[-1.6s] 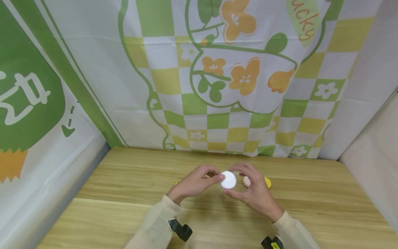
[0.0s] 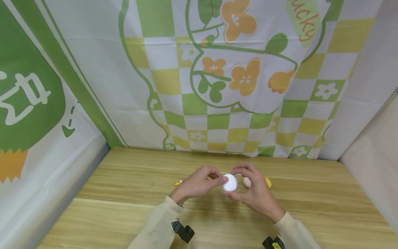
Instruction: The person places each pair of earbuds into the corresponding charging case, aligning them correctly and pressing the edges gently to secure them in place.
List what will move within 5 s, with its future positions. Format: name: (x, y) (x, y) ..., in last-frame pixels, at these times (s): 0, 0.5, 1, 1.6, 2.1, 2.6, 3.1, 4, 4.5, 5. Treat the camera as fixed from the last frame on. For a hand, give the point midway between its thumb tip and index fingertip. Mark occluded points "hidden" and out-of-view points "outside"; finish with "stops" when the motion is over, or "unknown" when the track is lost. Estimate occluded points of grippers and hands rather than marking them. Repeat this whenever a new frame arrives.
white earbud charging case: (229, 183) (233, 182) (249, 182) (273, 178) (285, 183) (280, 193) (279, 195) (278, 198) stops
left hand: (220, 179) (219, 176) (209, 175) (206, 178) (206, 179) unknown
right hand: (222, 184) (225, 184) (241, 182) (265, 176) (276, 181) (271, 192) (269, 195) (267, 183) (258, 181) (256, 181)

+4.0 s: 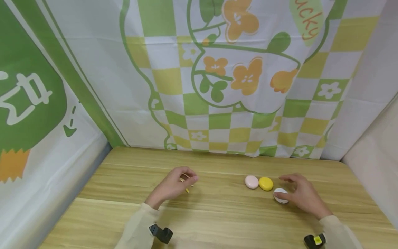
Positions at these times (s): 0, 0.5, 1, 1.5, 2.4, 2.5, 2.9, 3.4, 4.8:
yellow earbud charging case: (266, 184) (266, 184) (266, 184) (265, 183) (266, 183) (265, 183) (261, 183) (251, 184) (233, 185)
left hand: (193, 176) (190, 176) (189, 177) (189, 177) (190, 178) (190, 178) (192, 177) (199, 178) (225, 185)
right hand: (269, 184) (260, 181) (257, 181) (257, 182) (257, 182) (256, 182) (253, 183) (244, 184) (227, 187)

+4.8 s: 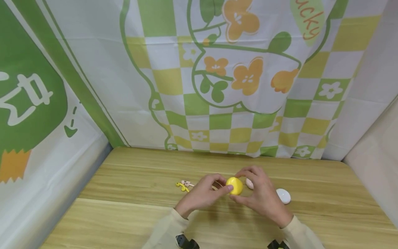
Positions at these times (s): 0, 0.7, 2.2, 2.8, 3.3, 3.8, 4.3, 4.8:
yellow earbud charging case: (234, 186) (229, 182) (224, 179) (226, 180) (226, 179) (228, 179) stops
left hand: (225, 185) (222, 179) (219, 174) (218, 173) (218, 173) (220, 173) stops
right hand: (227, 187) (228, 185) (226, 178) stops

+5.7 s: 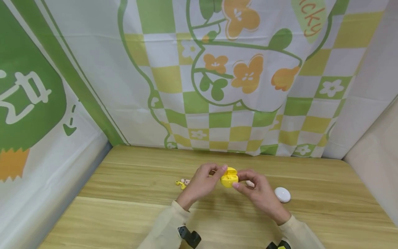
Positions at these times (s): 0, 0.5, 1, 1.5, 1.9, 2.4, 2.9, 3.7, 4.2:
yellow earbud: (178, 183) (178, 183) (178, 183) (178, 183) (178, 183) (178, 183) (180, 183) (181, 175) (194, 167)
left hand: (221, 170) (204, 166) (185, 170) (181, 178) (175, 176) (171, 180) (171, 182) (175, 175) (189, 168)

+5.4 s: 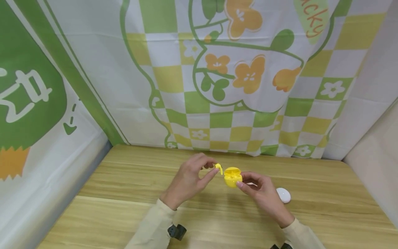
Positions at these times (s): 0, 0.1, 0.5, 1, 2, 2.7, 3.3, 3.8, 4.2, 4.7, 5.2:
yellow earbud: (219, 167) (220, 167) (224, 168) (226, 170) (228, 172) stops
left hand: (212, 167) (213, 167) (216, 168) (220, 170) (221, 172) stops

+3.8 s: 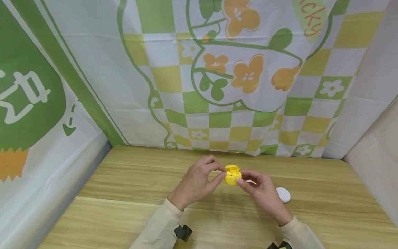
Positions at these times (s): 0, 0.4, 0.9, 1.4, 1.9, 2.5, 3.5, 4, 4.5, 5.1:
left hand: (220, 172) (221, 173) (220, 175) (219, 173) (220, 175) (220, 173) (186, 177) (180, 184) stops

